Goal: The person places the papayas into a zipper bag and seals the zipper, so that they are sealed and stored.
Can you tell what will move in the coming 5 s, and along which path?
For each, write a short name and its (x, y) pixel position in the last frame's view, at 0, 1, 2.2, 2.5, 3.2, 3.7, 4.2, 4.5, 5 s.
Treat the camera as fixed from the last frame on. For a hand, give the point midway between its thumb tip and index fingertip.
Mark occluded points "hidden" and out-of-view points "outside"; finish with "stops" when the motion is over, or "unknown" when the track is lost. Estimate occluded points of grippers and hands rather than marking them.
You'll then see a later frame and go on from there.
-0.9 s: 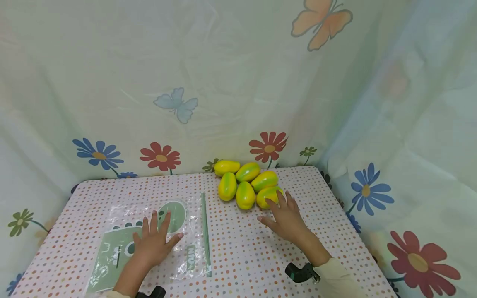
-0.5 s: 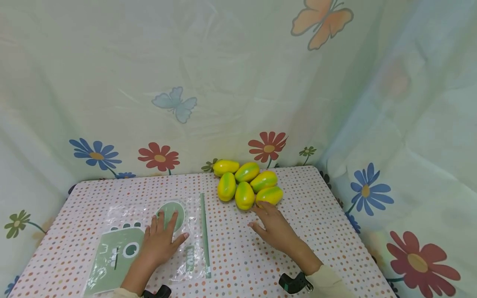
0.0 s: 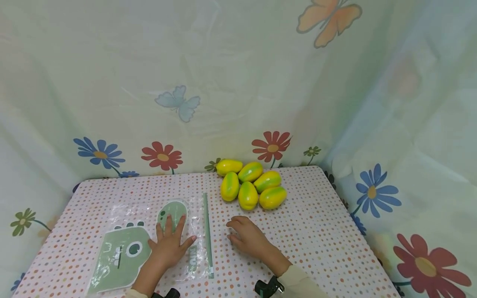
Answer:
left hand: (200, 226) (208, 232) (211, 239) (209, 246) (202, 246) (204, 250) stops
right hand: (238, 231) (215, 234) (215, 236) (213, 237) (213, 236) (216, 234) (252, 200) (256, 201) (256, 197)

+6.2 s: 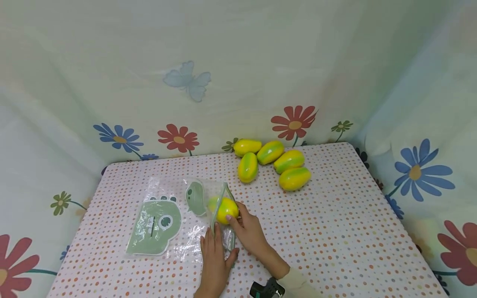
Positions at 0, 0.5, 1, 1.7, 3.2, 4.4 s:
yellow-green papaya: (224, 209) (218, 205) (204, 200) (196, 196) stops
yellow-green papaya: (247, 167) (247, 167) (247, 167) (247, 167) (248, 170) (250, 206)
right hand: (238, 210) (239, 208) (235, 213) (255, 193) (259, 170) (268, 206)

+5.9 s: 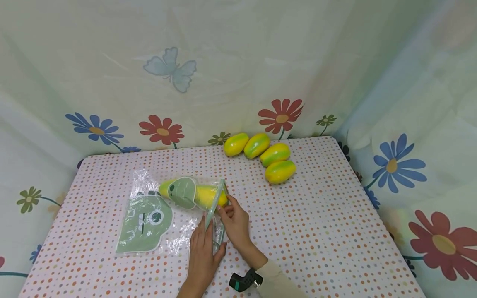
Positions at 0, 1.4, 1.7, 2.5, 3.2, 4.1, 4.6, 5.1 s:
yellow-green papaya: (209, 197) (191, 190) (188, 191) (183, 191) stops
yellow-green papaya: (280, 171) (280, 171) (280, 171) (281, 169) (280, 169) (233, 198) (220, 197) (216, 196)
right hand: (232, 200) (219, 196) (217, 195) (274, 176) (285, 169) (249, 195) (238, 199) (237, 198)

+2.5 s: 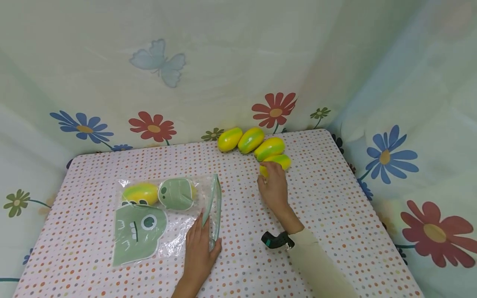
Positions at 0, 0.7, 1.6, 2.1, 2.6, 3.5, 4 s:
yellow-green papaya: (276, 165) (274, 164) (228, 194) (214, 194) (211, 193) (209, 191) (206, 195)
right hand: (268, 171) (279, 165) (243, 192) (233, 195) (232, 195) (232, 195) (228, 206)

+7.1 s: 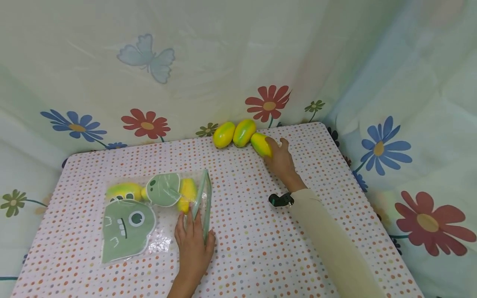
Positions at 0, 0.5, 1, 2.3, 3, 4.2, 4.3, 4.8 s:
yellow-green papaya: (262, 146) (248, 164) (218, 203) (210, 209) (205, 221) (198, 212) (197, 212) (188, 213)
left hand: (217, 221) (215, 218) (215, 219) (215, 223) (215, 223) (221, 227) (223, 228) (227, 230)
right hand: (277, 147) (265, 169) (236, 202) (229, 206) (219, 217) (221, 212) (221, 212) (218, 214)

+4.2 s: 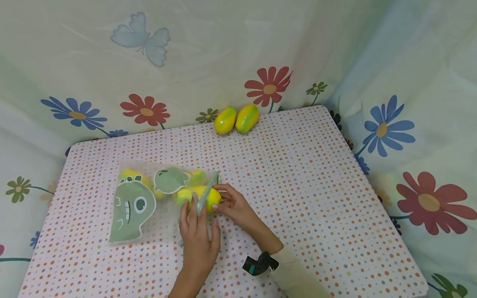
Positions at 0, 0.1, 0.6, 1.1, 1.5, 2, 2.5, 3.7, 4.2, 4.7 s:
yellow-green papaya: (198, 198) (197, 198) (189, 199) (186, 201) (182, 201) (178, 204) (173, 214) (171, 208) stops
left hand: (222, 212) (224, 213) (227, 215) (232, 216) (234, 217) (235, 216) (234, 214) (219, 203) (215, 197) (217, 202)
right hand: (222, 197) (221, 198) (219, 200) (217, 199) (215, 198) (216, 204) (215, 206) (250, 161) (258, 121) (254, 112)

